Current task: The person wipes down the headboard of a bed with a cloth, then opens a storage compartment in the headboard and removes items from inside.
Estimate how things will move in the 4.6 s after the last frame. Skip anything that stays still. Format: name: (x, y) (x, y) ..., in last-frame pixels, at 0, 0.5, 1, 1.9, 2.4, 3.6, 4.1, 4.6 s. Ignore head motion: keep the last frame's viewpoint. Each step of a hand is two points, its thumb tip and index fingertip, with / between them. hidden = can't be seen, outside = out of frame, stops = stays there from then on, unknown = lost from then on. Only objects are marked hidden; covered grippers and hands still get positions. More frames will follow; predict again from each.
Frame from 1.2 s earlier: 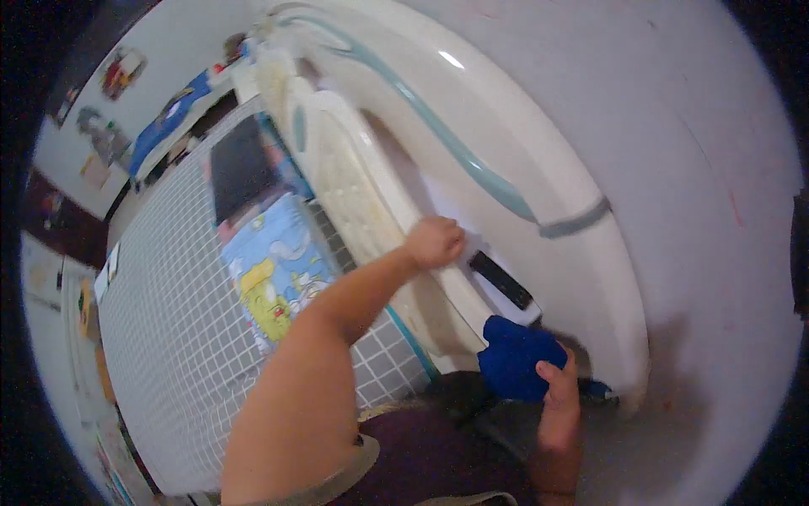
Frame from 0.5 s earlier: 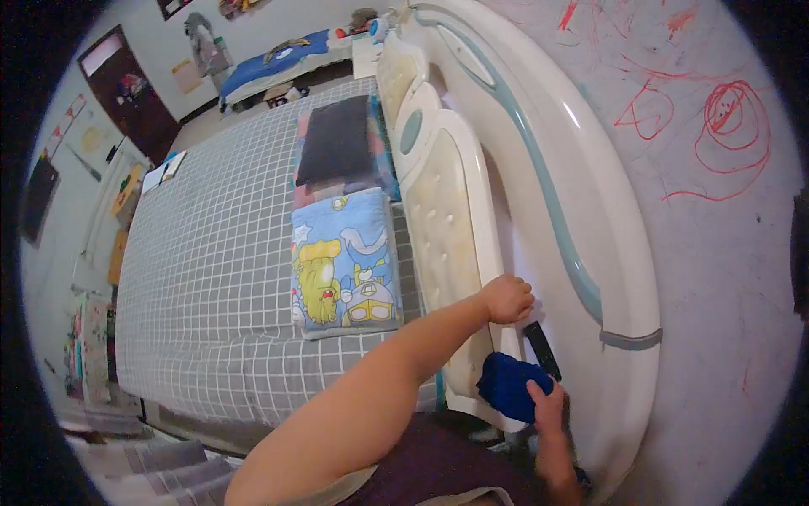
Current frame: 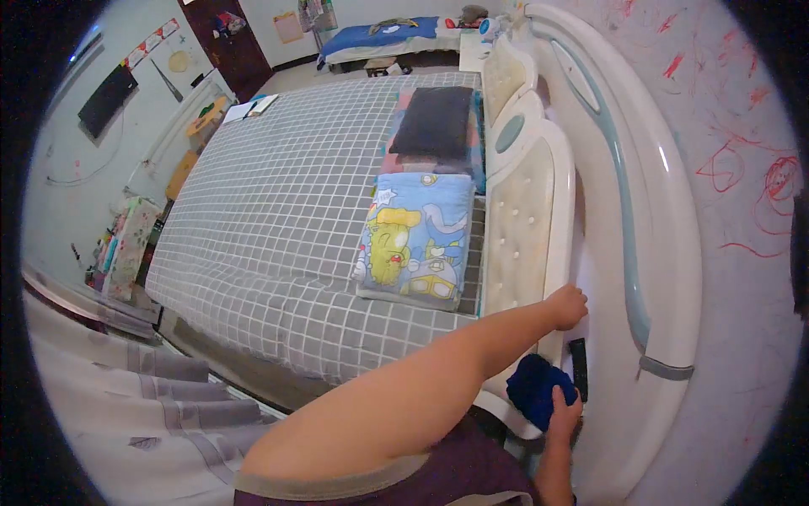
blue cloth: (537, 390) (475, 387) (391, 371) (389, 371) (385, 341) (438, 307) stops
hinged padded headboard door with wooden back: (525, 259) (481, 258) (438, 283) (436, 274) (435, 279) (425, 247) stops
left hand: (573, 317)/(574, 313) (518, 310)/(529, 308) (419, 307)/(427, 304) (411, 307)/(417, 305) (375, 243)/(372, 229) (376, 277)/(372, 275) (374, 278)/(370, 277) (378, 271)/(375, 270)
right hand: (557, 387)/(567, 383) (482, 388)/(499, 384) (403, 376)/(413, 370) (405, 365)/(408, 361) (387, 327)/(400, 321) (512, 259)/(517, 264) (514, 255)/(518, 260) (511, 276)/(514, 281)

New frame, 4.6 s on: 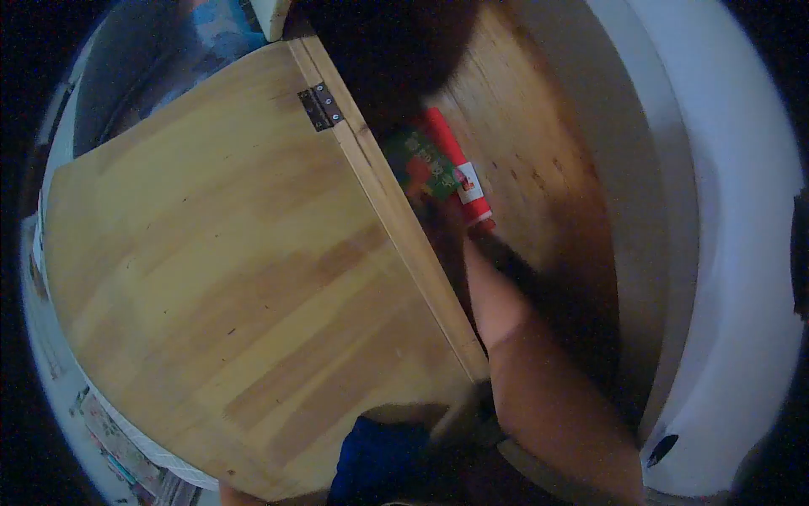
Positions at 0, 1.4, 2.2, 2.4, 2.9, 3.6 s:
small green book: (423, 162) (447, 195) (485, 282) (523, 383) outside outside
red paper folder: (458, 171) (429, 148) (470, 202) (492, 241) (510, 418) (458, 455)
left hand: (238, 348)/(234, 342) (229, 341)/(227, 335) (222, 331)/(220, 324) (216, 326)/(217, 316) outside (446, 483)/(447, 452)
right hand: (443, 187)/(450, 186) (463, 207)/(456, 209) (481, 285)/(490, 265) (523, 368)/(541, 343) (555, 499)/(574, 479) outside

